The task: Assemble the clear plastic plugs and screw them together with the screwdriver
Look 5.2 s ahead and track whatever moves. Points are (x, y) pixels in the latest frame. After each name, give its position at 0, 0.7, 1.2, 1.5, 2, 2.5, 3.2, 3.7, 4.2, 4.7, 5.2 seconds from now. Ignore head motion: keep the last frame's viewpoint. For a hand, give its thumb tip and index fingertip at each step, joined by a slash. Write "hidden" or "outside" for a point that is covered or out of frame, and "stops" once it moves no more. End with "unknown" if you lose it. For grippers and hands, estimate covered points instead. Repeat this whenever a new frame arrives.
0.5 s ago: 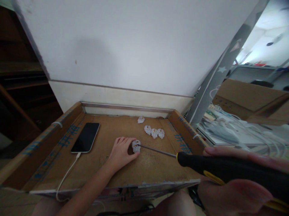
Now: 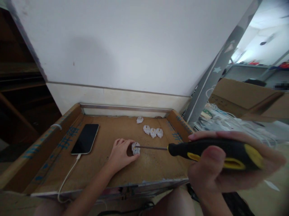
black and yellow screwdriver: (174, 149) (160, 131) (168, 126) (163, 132) (153, 124) (156, 118) (152, 123) (154, 122) (148, 122) (151, 121) (149, 123)
clear plastic plug: (136, 148) (135, 148) (137, 149) (137, 153) stops
right hand: (196, 140)/(228, 130) (168, 115)/(182, 107) (180, 106)/(189, 95) (171, 110)/(175, 106) (149, 90)/(151, 97) (153, 78)/(154, 90) (145, 85)/(151, 95) (148, 84)/(158, 94) (132, 87)/(145, 96) (144, 82)/(153, 92) (140, 85)/(151, 94)

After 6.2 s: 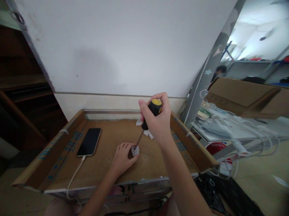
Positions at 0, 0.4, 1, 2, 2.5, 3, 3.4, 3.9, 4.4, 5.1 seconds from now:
black and yellow screwdriver: (145, 125) (140, 127) (159, 133) (188, 139) (171, 129) (155, 126) (186, 137) (185, 148) (168, 152) (162, 137)
clear plastic plug: (135, 151) (135, 151) (134, 150) (119, 130) stops
clear plastic plug: (139, 122) (139, 122) (139, 122) (139, 122) (136, 129) (132, 137) (129, 144) (128, 143) (125, 146) (129, 148)
left hand: (136, 155)/(136, 147) (136, 154)/(136, 147) (136, 154)/(135, 147) (120, 132)/(118, 127) unknown
right hand: (140, 100)/(149, 103) (131, 103)/(137, 106) (177, 100)/(171, 113) (213, 114)/(202, 125) (169, 107)/(168, 117) (146, 116)/(149, 124) (198, 110)/(194, 120) (201, 122)/(198, 131) (172, 124)/(171, 133) (150, 124)/(158, 128)

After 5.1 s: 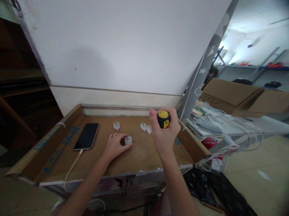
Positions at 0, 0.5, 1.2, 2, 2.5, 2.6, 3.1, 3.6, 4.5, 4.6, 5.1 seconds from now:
black and yellow screwdriver: (162, 124) (159, 130) (147, 120) (140, 110) (138, 116) (143, 115) (149, 116) (145, 113) (140, 115) (139, 113) (142, 115)
left hand: (131, 144)/(129, 137) (131, 144)/(130, 136) (132, 145)/(130, 138) (132, 145)/(130, 138) (132, 145)/(130, 138) (129, 142)/(127, 135) (99, 128)/(88, 119) (126, 138)/(126, 130) (132, 140)/(134, 134) stops
right hand: (150, 111)/(157, 116) (194, 109)/(185, 116) (160, 94)/(159, 103) (139, 83)/(147, 93) (133, 94)/(135, 92) (136, 87)/(141, 92) (144, 82)/(155, 94) (139, 81)/(147, 91) (129, 79)/(136, 93) (130, 78)/(137, 93) (134, 76)/(140, 91)

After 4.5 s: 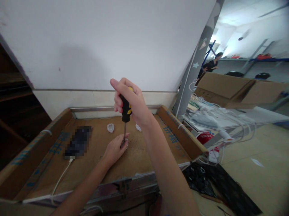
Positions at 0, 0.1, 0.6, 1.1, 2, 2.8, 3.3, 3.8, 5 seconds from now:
black and yellow screwdriver: (126, 118) (126, 115) (128, 117) (124, 117) (130, 111) (129, 105) (124, 113) (131, 112) (126, 114)
left hand: (127, 141)/(129, 135) (127, 141)/(129, 135) (127, 141)/(129, 134) (126, 141)/(129, 137) (126, 141)/(127, 140) (126, 141)/(125, 140) (127, 143)/(126, 140) (127, 144)/(127, 140) (126, 141)/(127, 136)
right hand: (109, 77)/(120, 93) (111, 76)/(122, 93) (114, 73)/(124, 90) (115, 81)/(123, 89) (127, 76)/(134, 86) (129, 76)/(125, 80) (114, 92)/(121, 91) (134, 108)/(126, 98) (128, 108)/(120, 102)

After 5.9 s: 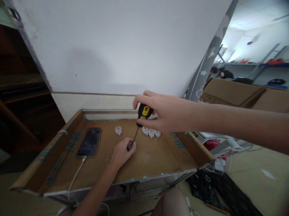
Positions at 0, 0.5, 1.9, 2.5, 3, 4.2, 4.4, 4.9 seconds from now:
right hand: (141, 120)/(135, 110) (139, 118)/(132, 110) (144, 116)/(133, 106) (145, 115)/(134, 104) (142, 117)/(134, 108) (143, 118)/(134, 112) (142, 117)/(134, 116) (147, 119)/(139, 110)

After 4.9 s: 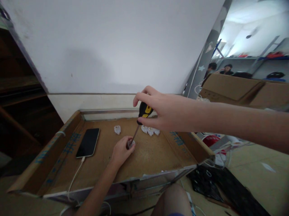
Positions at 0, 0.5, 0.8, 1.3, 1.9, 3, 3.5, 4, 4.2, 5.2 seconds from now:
black and yellow screwdriver: (140, 121) (141, 123) (144, 120) (145, 117) (163, 157) (157, 144) stops
clear plastic plug: (132, 144) (132, 144) (132, 144) (132, 146) (132, 146) (132, 146) (133, 142) (135, 138) (135, 136) (132, 133)
left hand: (133, 145)/(133, 140) (133, 145)/(133, 139) (133, 144)/(133, 139) (130, 141)/(130, 138) (125, 139)/(126, 134) (126, 139)/(125, 136) (122, 136)/(121, 131) (132, 146)/(133, 133) (135, 143)/(138, 130) (132, 137)/(133, 129)
right hand: (142, 117)/(134, 108) (148, 119)/(137, 117) (153, 120)/(143, 116) (154, 117)/(146, 111) (173, 165)/(176, 163) (145, 150)/(146, 143) (132, 141)/(132, 137) (134, 137)/(135, 134) (135, 137)/(135, 134) (133, 131)/(133, 129)

